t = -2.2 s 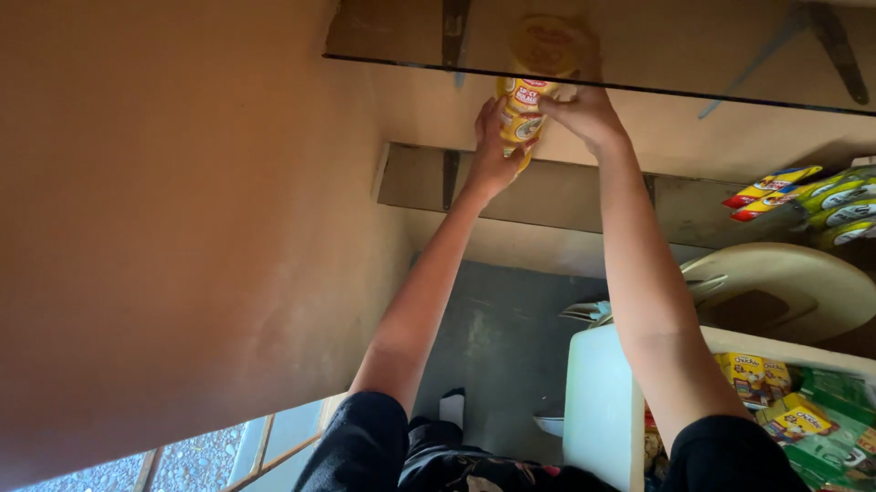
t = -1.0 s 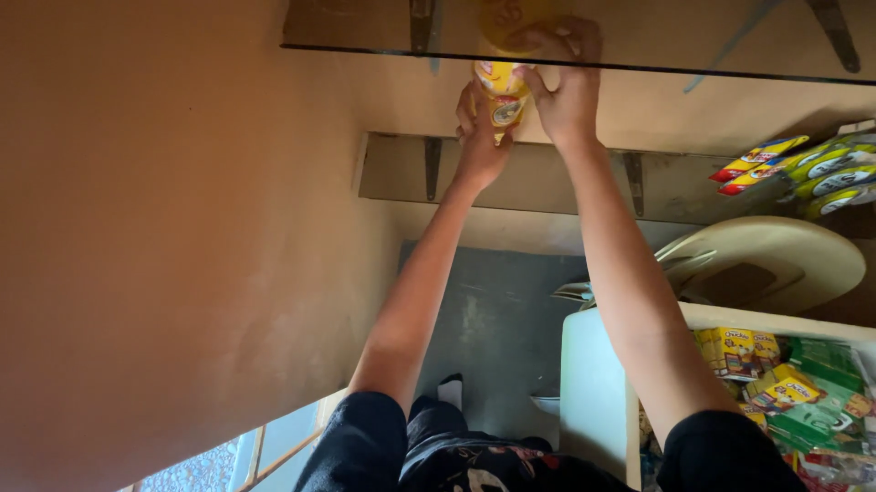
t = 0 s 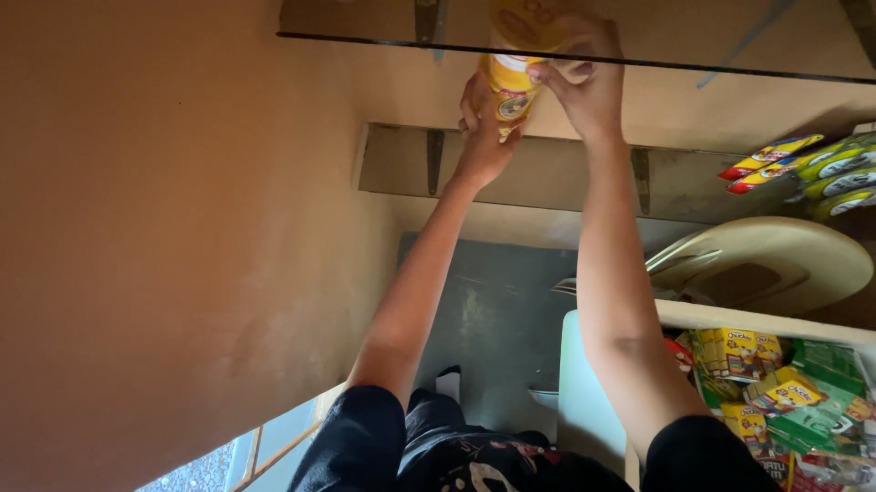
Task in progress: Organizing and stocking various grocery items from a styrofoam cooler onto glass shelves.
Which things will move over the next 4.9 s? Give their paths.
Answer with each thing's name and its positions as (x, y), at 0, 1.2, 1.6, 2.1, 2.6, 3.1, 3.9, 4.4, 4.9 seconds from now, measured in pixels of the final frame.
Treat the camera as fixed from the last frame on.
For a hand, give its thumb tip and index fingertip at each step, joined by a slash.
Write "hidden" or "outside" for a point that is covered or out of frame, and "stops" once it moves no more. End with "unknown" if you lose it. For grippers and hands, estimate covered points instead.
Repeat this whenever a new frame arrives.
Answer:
stack of yellow tubs: (517, 71) (524, 103) (487, 101) (452, 91) (431, 90) (346, 98) stops
clear three-pack of Ajinomoto sachets: hidden hidden hidden hidden hidden hidden (690, 448) (690, 448) (733, 442)
left hand: (520, 127)/(485, 73) (488, 166)/(449, 132) (463, 194)/(444, 171) (443, 185)/(422, 151) (435, 178)/(421, 141) (468, 226)/(458, 202) (635, 397)/(644, 373) (641, 425)/(640, 391) (654, 426)/(659, 389)
right hand: (532, 70)/(555, 27) (533, 142)/(526, 137) (511, 134)/(490, 133) (471, 130)/(454, 128) (449, 124)/(436, 122) (469, 193)/(469, 182) (652, 382)/(651, 365) (675, 411)/(672, 387) (757, 406)/(748, 392)

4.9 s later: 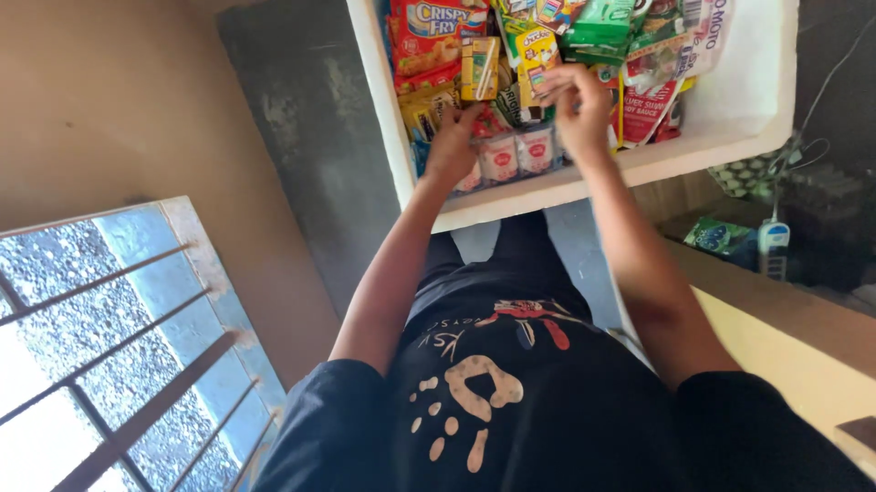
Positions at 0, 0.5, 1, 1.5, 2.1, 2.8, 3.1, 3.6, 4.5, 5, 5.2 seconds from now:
clear three-pack of Ajinomoto sachets: (502, 157) (620, 161) (433, 179) (90, 195) outside outside outside stops
strip of green Milo sachets: (605, 27) (605, 27) (605, 27) (605, 27) (605, 27) (605, 27) (605, 27) (605, 27) (605, 27) (502, 64) (427, 116)
strip of yellow sachets: (537, 57) outside outside outside outside outside outside outside outside (431, 88) hidden
left hand: (482, 149)/(479, 104) (500, 146)/(512, 134) (352, 170)/(343, 150) (93, 213)/(82, 185) outside outside outside (74, 3)/outside (430, 118)/(445, 99) (451, 153)/(464, 132) (370, 186)/(404, 155)
right hand: (565, 83)/(550, 70) (583, 157)/(581, 112) (486, 95)/(453, 89) (196, 108)/(185, 98) outside outside outside (97, 38)/outside (530, 88)/(522, 59) (468, 98)/(500, 45) (433, 190)/(433, 121)

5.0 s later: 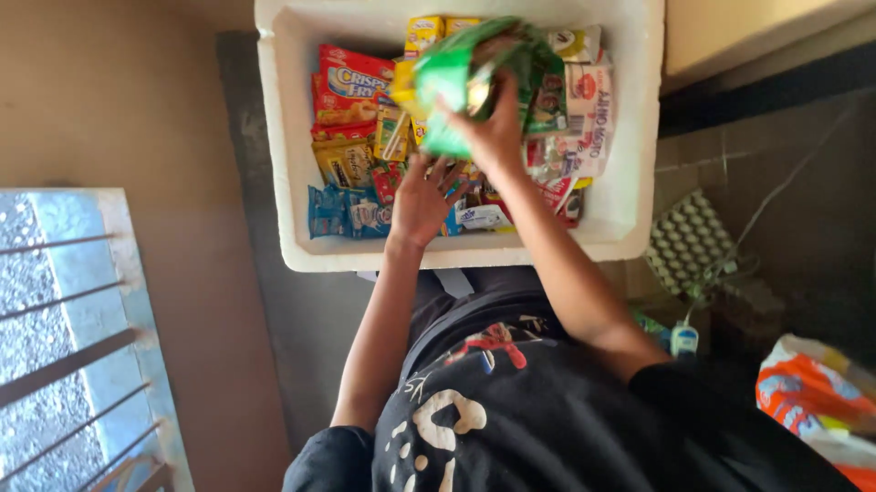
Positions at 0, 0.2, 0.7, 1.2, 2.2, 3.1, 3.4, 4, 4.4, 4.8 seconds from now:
clear Ajinomoto bag with barcode: (580, 118) (580, 118) (580, 118) (560, 128) (132, 192) outside outside outside outside outside
strip of green Milo sachets: (476, 82) (401, 116) (393, 149) (370, 115) stops
left hand: (420, 156)/(437, 139) (336, 173)/(375, 148) (340, 182)/(319, 161) (499, 150)/(496, 130) (87, 200)/(90, 164) outside outside outside outside outside
right hand: (439, 107)/(479, 63) (392, 187)/(402, 123) (556, 130)/(564, 104) (556, 159)/(585, 94) (181, 176)/(167, 169) outside outside outside outside outside

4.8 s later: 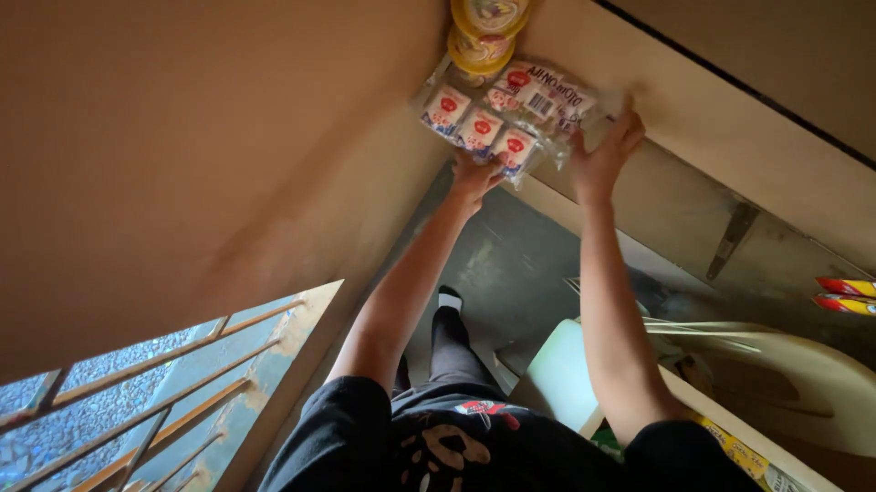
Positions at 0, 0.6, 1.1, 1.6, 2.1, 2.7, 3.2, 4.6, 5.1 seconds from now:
clear three-pack of Ajinomoto sachets: (479, 130) (471, 137) (508, 93) stops
strip of green Milo sachets: outside outside outside outside outside (641, 464) outside outside outside
left hand: (506, 157)/(477, 137) (498, 164)/(487, 139) (473, 145)/(488, 144) (537, 238)/(565, 250) (644, 394)/(671, 410) outside/(632, 451) outside (686, 469)/(687, 452) outside
right hand: (572, 127)/(620, 94) (514, 164)/(523, 125) (512, 186)/(525, 154) (540, 279)/(543, 251) (654, 441)/(675, 419) outside outside outside outside

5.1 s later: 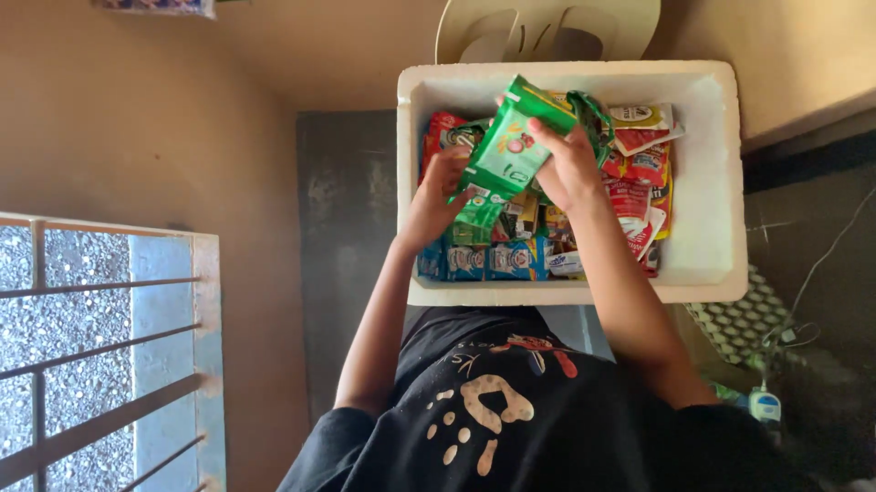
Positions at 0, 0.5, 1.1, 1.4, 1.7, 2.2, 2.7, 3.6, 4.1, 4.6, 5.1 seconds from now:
strip of green Milo sachets: (517, 153) (490, 159) (498, 146) (486, 142) (480, 141) (479, 123) (480, 138) (464, 116) (472, 106) (477, 118) (486, 143)
left hand: (475, 192)/(466, 152) (390, 132)/(437, 113) (456, 155)/(441, 130) (465, 171)/(439, 148) (467, 160)/(425, 119) (458, 120)/(455, 107) (457, 132)/(443, 121) (460, 135)/(417, 77) (449, 114)/(446, 92) (476, 121)/(471, 105) (507, 148)/(496, 132)
right hand: (544, 116)/(513, 96) (511, 159)/(471, 115) (486, 166)/(502, 123) (501, 138)/(493, 119) (474, 150)/(478, 119) (473, 194)/(475, 184) (503, 124)/(482, 118) (469, 167)/(467, 99) (536, 98)/(499, 89) (534, 155)/(505, 101) (538, 165)/(533, 163)

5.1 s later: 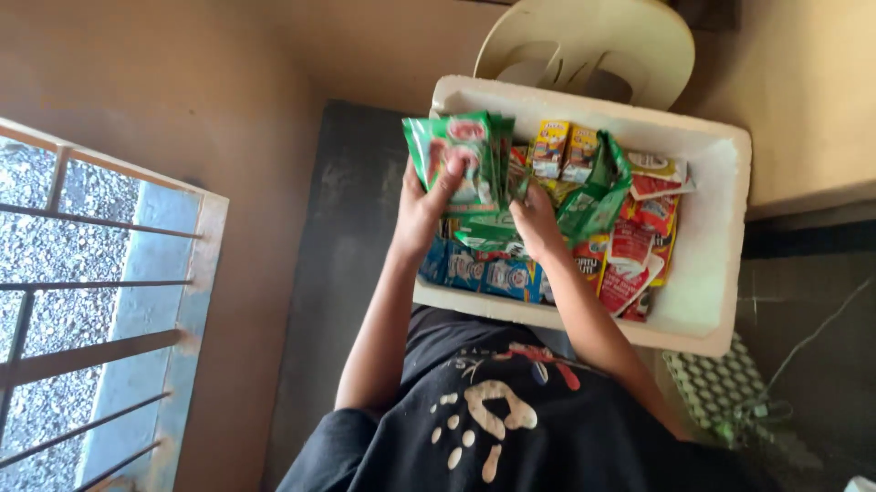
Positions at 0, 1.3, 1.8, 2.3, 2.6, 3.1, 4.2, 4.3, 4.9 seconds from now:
strip of green Milo sachets: (472, 167) (436, 178) (435, 175) (451, 175) (448, 169) (383, 124) (403, 126) (419, 143) (373, 116)
left hand: (456, 162)/(455, 147) (426, 179)/(429, 160) (385, 183)/(404, 152) (430, 178)/(436, 158) (419, 169)/(438, 151) (329, 147)/(369, 117) (334, 131)/(368, 102) (359, 146)/(385, 120) (303, 129)/(344, 98)
right hand: (504, 197)/(502, 194) (480, 179)/(444, 160) (493, 182)/(489, 171) (490, 157)/(474, 153) (479, 146)/(466, 145) (498, 196)/(499, 194) (480, 166)/(477, 154) (519, 128)/(463, 115) (431, 223)/(420, 172)

